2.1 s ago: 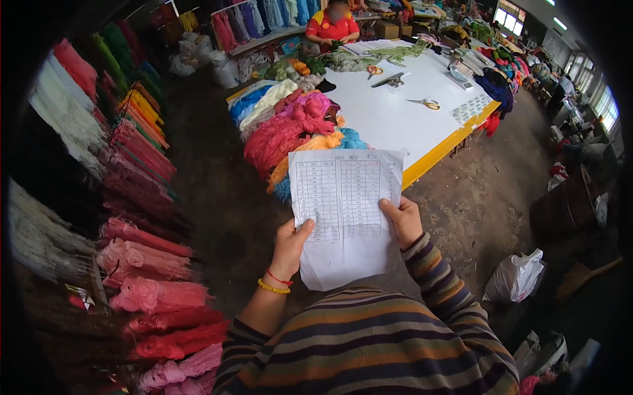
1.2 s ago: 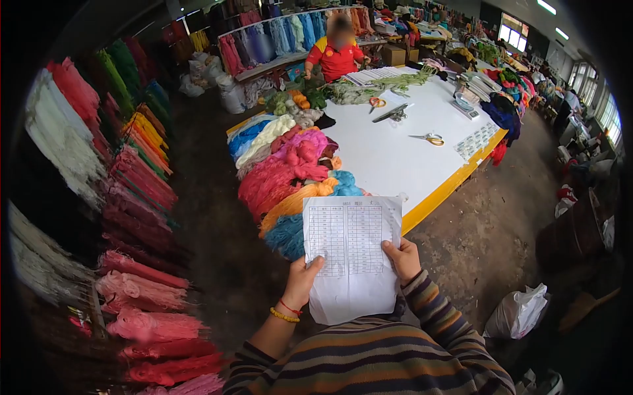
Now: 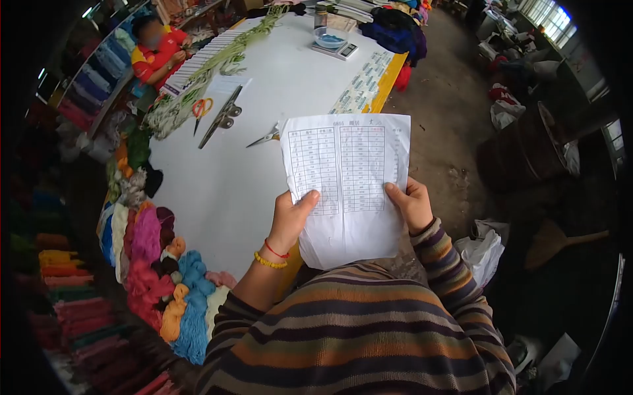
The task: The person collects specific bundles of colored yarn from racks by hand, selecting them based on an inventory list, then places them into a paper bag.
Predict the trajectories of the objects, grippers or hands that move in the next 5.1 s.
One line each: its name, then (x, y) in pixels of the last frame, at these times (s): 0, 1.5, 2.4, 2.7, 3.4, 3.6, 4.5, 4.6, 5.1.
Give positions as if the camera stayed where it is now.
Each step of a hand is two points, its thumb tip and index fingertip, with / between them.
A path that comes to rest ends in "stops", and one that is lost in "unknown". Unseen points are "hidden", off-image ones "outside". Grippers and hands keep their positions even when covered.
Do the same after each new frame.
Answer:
printed paper inventory list: (347, 188) (316, 95) (286, 121) (280, 128) (258, 155) (250, 165) (247, 150) (249, 145) (249, 124)
left hand: (315, 194)/(319, 187) (297, 103)/(290, 103) (258, 134)/(256, 130) (252, 142)/(251, 137) (229, 174)/(230, 166) (218, 187)/(221, 179) (207, 170)/(220, 163) (207, 164)/(220, 158) (238, 174)/(215, 168)
right hand: (388, 185)/(382, 183) (346, 87)/(337, 89) (318, 107)/(311, 109) (312, 113)/(306, 115) (290, 135)/(284, 136) (280, 142)/(274, 143) (274, 128)/(264, 130) (272, 123)/(262, 124) (254, 114)/(245, 117)

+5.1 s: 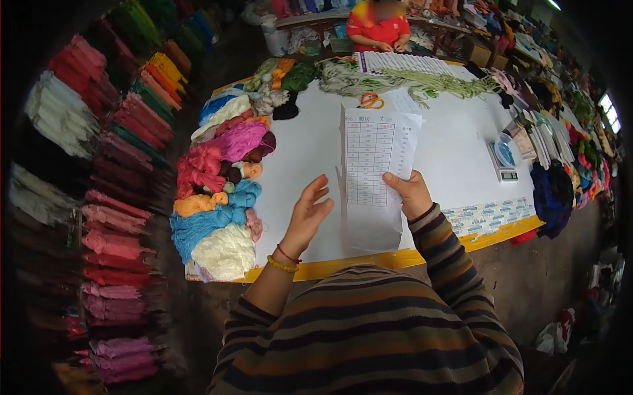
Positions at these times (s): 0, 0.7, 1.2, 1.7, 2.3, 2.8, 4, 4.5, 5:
printed paper inventory list: (376, 178) (364, 194) (279, 230) (170, 297) (139, 281) (125, 281) (113, 208) (123, 182) (122, 171)
mauve-brown yarn skein: (206, 136) (206, 136) (206, 136) (206, 136) (206, 136) (206, 136) (202, 140) (204, 124) (161, 77)
left hand: (331, 203)/(323, 177) (353, 216)/(348, 192) (270, 253)/(268, 233) (183, 316)/(186, 309) (153, 302)/(155, 301) (134, 297)/(135, 292) (113, 221)/(115, 219) (119, 195)/(123, 192) (118, 186)/(121, 182)
right hand: (387, 176)/(380, 168) (372, 185)/(365, 180) (282, 220)/(279, 214) (170, 291)/(167, 287) (140, 272)/(139, 268) (127, 270)/(128, 270) (179, 148)/(182, 144) (188, 119)/(192, 119) (134, 79)/(136, 68)

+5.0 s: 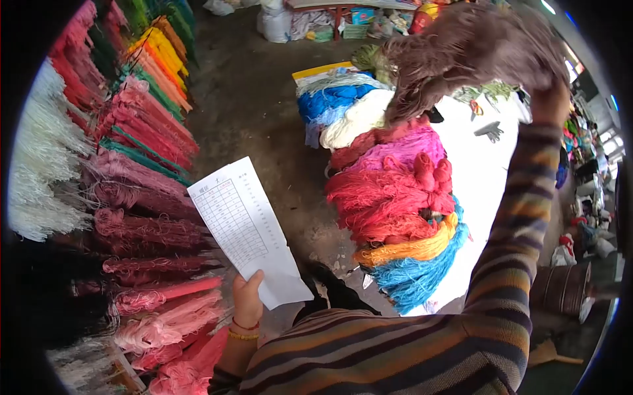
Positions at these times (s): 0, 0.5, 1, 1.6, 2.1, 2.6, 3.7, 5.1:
printed paper inventory list: (247, 232) (283, 226) (336, 154) (351, 94) (380, 129) (379, 138) (367, 138) (359, 113)
mauve-brown yarn skein: (470, 54) (421, 236) (455, 230) stops
cream twisted yarn skein: (356, 118) (356, 118) (356, 118) (373, 116) (363, 120) (375, 126) stops
small beige yarn skein: hidden hidden hidden hidden (405, 97) (406, 103) (421, 113) (409, 129)
dusty red yarn skein: (371, 141) (371, 141) (371, 141) (371, 148) (406, 142) hidden hidden (400, 137)
coral red yarn bundle: (391, 196) (391, 196) (404, 183) (441, 161) stops
left hand: (261, 273)/(263, 260) (285, 266)/(289, 253) (343, 191)/(349, 184) (353, 110)/(357, 115) (363, 125)/(364, 130) (359, 131)/(361, 136) (354, 131)/(361, 129) (350, 115)/(355, 118)
right hand: (542, 76)/(541, 63) (462, 268)/(463, 266) (441, 162)/(444, 153) (401, 111)/(405, 108) (403, 118)/(405, 115) (405, 103)/(411, 110) (415, 112)/(417, 114) (412, 139)/(412, 136)

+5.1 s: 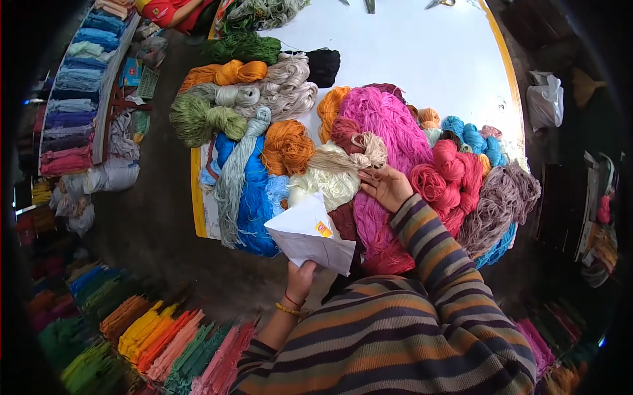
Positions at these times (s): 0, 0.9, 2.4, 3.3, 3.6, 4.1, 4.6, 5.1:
printed paper inventory list: (309, 237) (332, 231) (429, 253) (393, 317) (442, 290) (491, 257) (504, 242) (486, 281)
mauve-brown yarn skein: (500, 205) (500, 205) (500, 205) (526, 188) (587, 169) (502, 94) (499, 105) (499, 105)
small beige yarn skein: (354, 153) (355, 131) stops
left hand: (313, 260)/(317, 249) (331, 260)/(335, 248) (439, 282)/(437, 269) (411, 333)/(408, 324) (453, 309)/(451, 300) (501, 280)/(497, 270) (515, 266)/(512, 258) (500, 296)/(495, 288)
right hand: (378, 171)/(372, 166) outside (578, 334)/(568, 351) (571, 239)/(568, 229) unknown

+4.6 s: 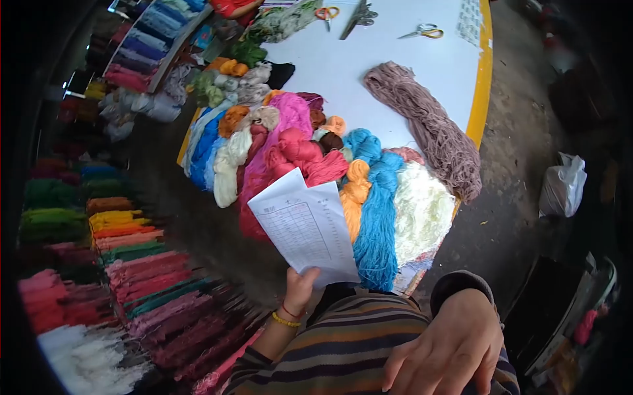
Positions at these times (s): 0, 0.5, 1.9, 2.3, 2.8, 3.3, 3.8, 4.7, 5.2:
printed paper inventory list: (304, 227) (262, 246) outside outside outside outside outside outside outside
left hand: (316, 268)/(318, 258) (282, 285)/(282, 272) outside outside outside outside outside outside outside
right hand: (500, 392)/outside outside unknown

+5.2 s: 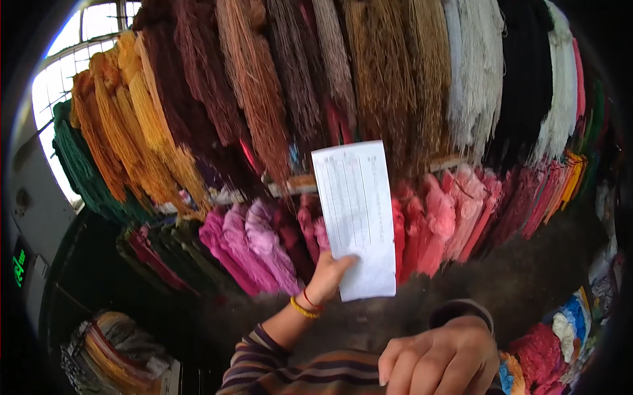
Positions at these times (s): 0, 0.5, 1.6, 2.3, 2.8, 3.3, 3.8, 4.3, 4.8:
printed paper inventory list: (357, 219) (376, 226) (270, 214) (269, 207) (299, 208) (404, 199) (485, 251) (520, 251) (513, 233)
left hand: (356, 259)/(360, 248) (372, 267)/(379, 257) (261, 233)/(266, 232) (260, 227)/(264, 226) (287, 228)/(293, 223) (389, 216)/(397, 211) (470, 261)/(479, 256) (508, 256)/(514, 254) (503, 238)/(509, 234)
right hand: outside (400, 248)/(395, 241) outside outside (275, 83)/(276, 54) (413, 384)/(388, 330) outside/(498, 379) (556, 332)/(551, 283) (557, 301)/(545, 257)

